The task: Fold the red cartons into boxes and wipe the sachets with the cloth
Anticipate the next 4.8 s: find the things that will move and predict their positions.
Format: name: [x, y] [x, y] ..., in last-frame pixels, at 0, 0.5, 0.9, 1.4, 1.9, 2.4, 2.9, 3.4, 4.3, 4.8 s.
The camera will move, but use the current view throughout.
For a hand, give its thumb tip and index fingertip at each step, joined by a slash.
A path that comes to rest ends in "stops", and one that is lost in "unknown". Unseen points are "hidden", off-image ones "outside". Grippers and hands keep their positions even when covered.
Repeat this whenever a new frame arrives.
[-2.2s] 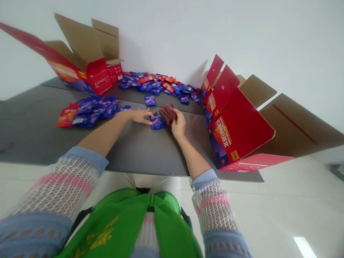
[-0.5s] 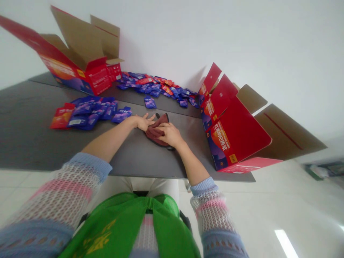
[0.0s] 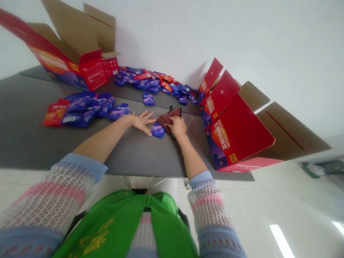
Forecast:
brown cloth: [168, 120] [155, 123] [165, 119] [155, 125] [168, 120] [160, 122] [170, 122] stops
right hand: [167, 124]/[167, 119] [159, 129]/[154, 123] [168, 124]/[164, 117] [159, 129]/[152, 124] [173, 123]/[169, 115] [164, 126]/[158, 119] [170, 124]/[169, 118] [166, 124]/[165, 118] [165, 121]/[166, 116] [167, 121]/[169, 116]

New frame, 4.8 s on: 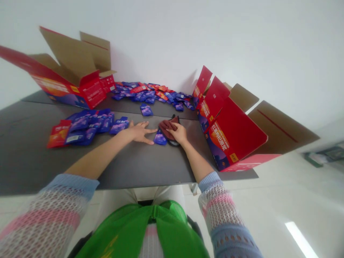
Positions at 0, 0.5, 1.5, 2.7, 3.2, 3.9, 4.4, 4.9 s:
brown cloth: [168, 130] [172, 126] [172, 128] [182, 122] [151, 134] [169, 126] [158, 132] [173, 127]
blue-purple sachet: [161, 138] [163, 133] [161, 133] [163, 134] [168, 130] [160, 129] [169, 123] [161, 131]
left hand: [154, 144]/[156, 130] [170, 138]/[163, 132] [160, 133]/[165, 132] [158, 134]/[166, 134] [156, 121]/[160, 124] [158, 128]/[163, 126] [159, 129]/[162, 129] [159, 132]/[164, 128]
right hand: [167, 129]/[169, 124] [172, 123]/[174, 122] [173, 125]/[174, 120] [185, 119]/[186, 115] [153, 141]/[146, 136] [170, 128]/[169, 123] [161, 135]/[156, 128] [175, 126]/[174, 120]

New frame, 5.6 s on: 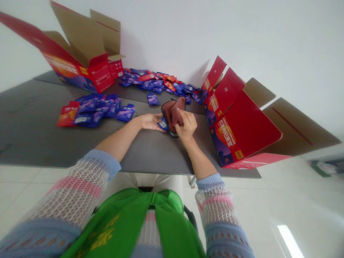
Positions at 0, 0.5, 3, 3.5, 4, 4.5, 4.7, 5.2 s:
brown cloth: [173, 113] [161, 119] [164, 122] [171, 118] [160, 119] [183, 118] [169, 115] [171, 117]
blue-purple sachet: [164, 123] [176, 112] hidden [158, 124] [160, 123] [161, 122] [160, 125] [160, 129]
left hand: [162, 122]/[169, 117] [163, 114]/[167, 117] unknown
right hand: [177, 121]/[174, 110] [165, 125]/[160, 117] [164, 126]/[161, 117] [175, 119]/[174, 112] [160, 128]/[156, 118] [182, 118]/[177, 114] [174, 119]/[166, 112] [176, 119]/[171, 113]

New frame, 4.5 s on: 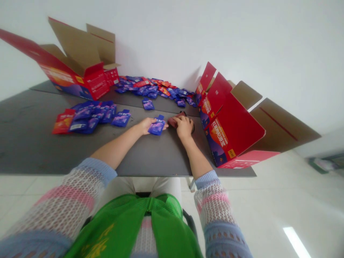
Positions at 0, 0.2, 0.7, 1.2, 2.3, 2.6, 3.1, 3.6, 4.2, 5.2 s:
brown cloth: [178, 121] [164, 118] [167, 120] [168, 122] [169, 121] [169, 120] [170, 120] [170, 120] [170, 118] [160, 122]
blue-purple sachet: [157, 126] [155, 129] [156, 132] [131, 119] [122, 116] stops
blue-purple sachet: [148, 105] [148, 105] [148, 105] [148, 105] [148, 105] [148, 105] [148, 105] [151, 107] [154, 110] hidden
left hand: [157, 120]/[164, 121] [157, 117]/[164, 118] [159, 133]/[167, 130] [139, 116]/[128, 113] [120, 115]/[112, 111] [122, 114]/[116, 112] [161, 112]/[159, 104] [159, 109]/[151, 99] [160, 116]/[154, 107] [158, 135]/[159, 135]
right hand: [176, 121]/[172, 118] [169, 122]/[161, 115] [171, 123]/[166, 116] [172, 124]/[168, 118] [172, 124]/[169, 118] [172, 124]/[169, 118] [172, 124]/[170, 117] [173, 124]/[172, 116] [173, 122]/[172, 115] [161, 128]/[156, 116]

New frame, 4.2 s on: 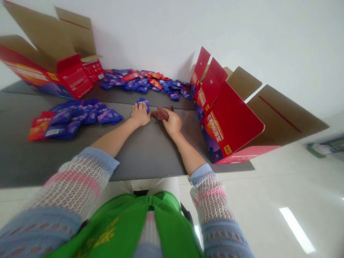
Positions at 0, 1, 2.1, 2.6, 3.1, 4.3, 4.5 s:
brown cloth: [161, 114] [150, 120] [154, 120] [167, 114] [154, 120] [157, 120] [161, 117]
blue-purple sachet: [144, 106] hidden hidden [151, 122] hidden hidden [152, 125]
left hand: [151, 112]/[144, 103] [149, 134]/[151, 133] [153, 131]/[134, 109] [156, 131]/[134, 108] [152, 125]/[138, 108] [157, 134]/[139, 107] [157, 132]/[140, 108]
right hand: [164, 118]/[164, 111] [151, 126]/[145, 113] [152, 129]/[146, 120] [161, 118]/[163, 111] [151, 126]/[148, 120] [158, 129]/[153, 120] [160, 124]/[159, 115]

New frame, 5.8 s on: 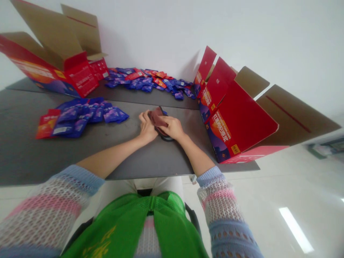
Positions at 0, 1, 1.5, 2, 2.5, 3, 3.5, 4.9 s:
brown cloth: [160, 120] [165, 121] [173, 115] [154, 121] [166, 116] [171, 118] [155, 119] [172, 115]
blue-purple sachet: hidden hidden [161, 117] [158, 119] [154, 122] [155, 121] hidden [159, 123]
right hand: [159, 124]/[155, 118] [162, 125]/[157, 117] [176, 116]/[172, 108] [157, 128]/[149, 122] [170, 118]/[166, 111] [168, 121]/[167, 113] [157, 124]/[153, 115] [173, 117]/[170, 110]

